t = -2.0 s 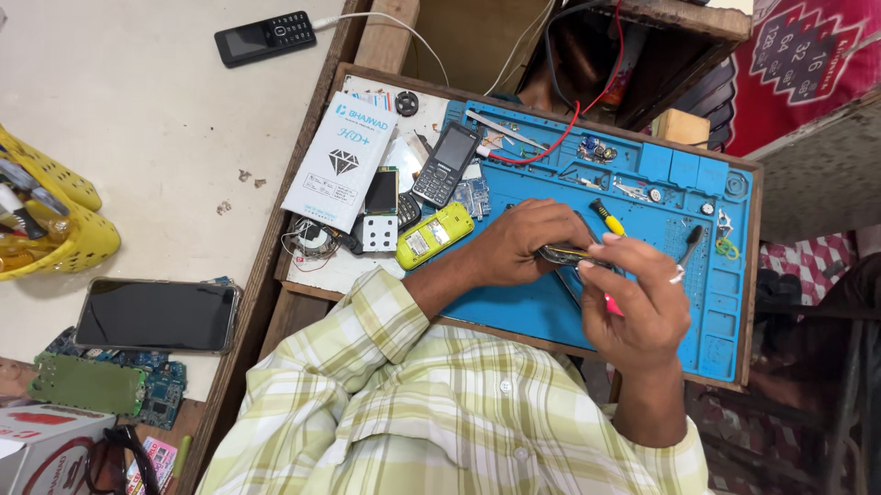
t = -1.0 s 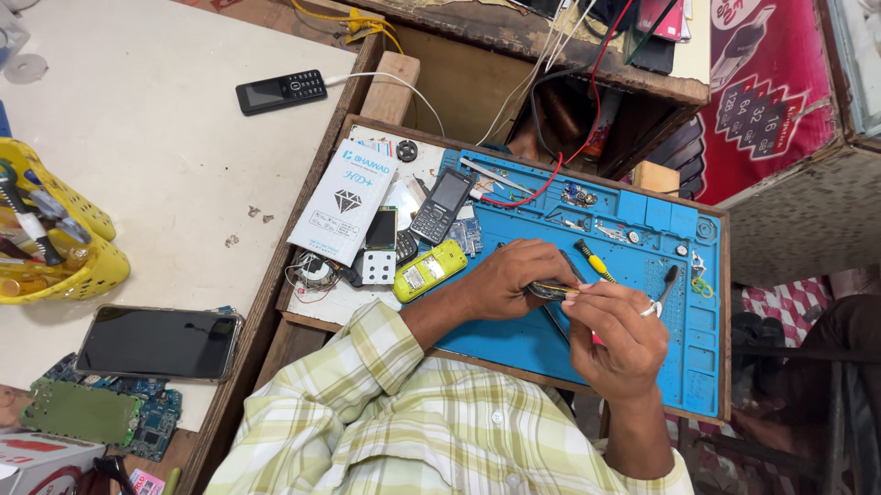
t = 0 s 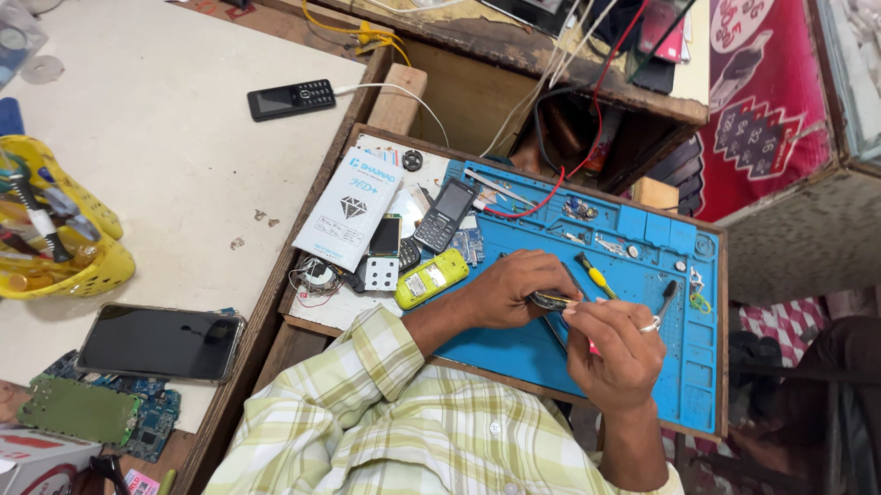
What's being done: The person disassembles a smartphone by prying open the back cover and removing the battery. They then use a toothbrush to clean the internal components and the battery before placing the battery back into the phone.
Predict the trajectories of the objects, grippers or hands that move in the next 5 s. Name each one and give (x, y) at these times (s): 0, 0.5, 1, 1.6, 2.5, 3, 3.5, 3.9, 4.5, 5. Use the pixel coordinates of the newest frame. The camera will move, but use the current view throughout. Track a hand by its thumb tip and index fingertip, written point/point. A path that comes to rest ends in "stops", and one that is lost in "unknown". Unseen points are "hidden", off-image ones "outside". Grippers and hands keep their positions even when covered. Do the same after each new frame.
right hand: (576, 312)/(573, 314) (572, 307)/(579, 309) (575, 311)/(575, 313) (574, 316)/(573, 314) (571, 311)/(585, 322) (578, 318)/(597, 316) (593, 311)/(603, 303) (585, 309)/(595, 302) (575, 306)/(566, 301) (573, 316)/(569, 310)

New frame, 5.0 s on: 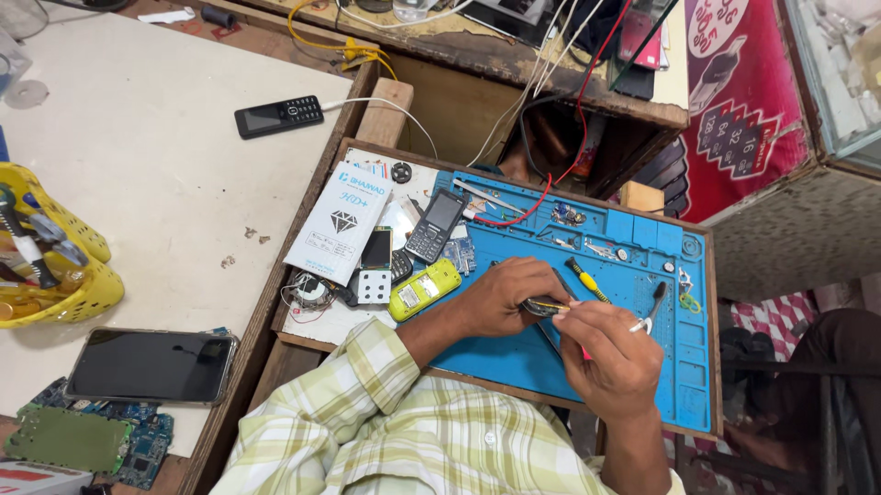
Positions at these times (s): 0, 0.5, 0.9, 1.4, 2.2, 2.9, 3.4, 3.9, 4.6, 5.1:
right hand: (566, 322)/(561, 316) (563, 318)/(567, 321) (564, 317)/(574, 321) (565, 319)/(579, 318) (613, 313)/(623, 309) (572, 318)/(583, 325) (564, 316)/(562, 321) (561, 322)/(555, 326) (561, 317)/(570, 325) (560, 315)/(572, 318)

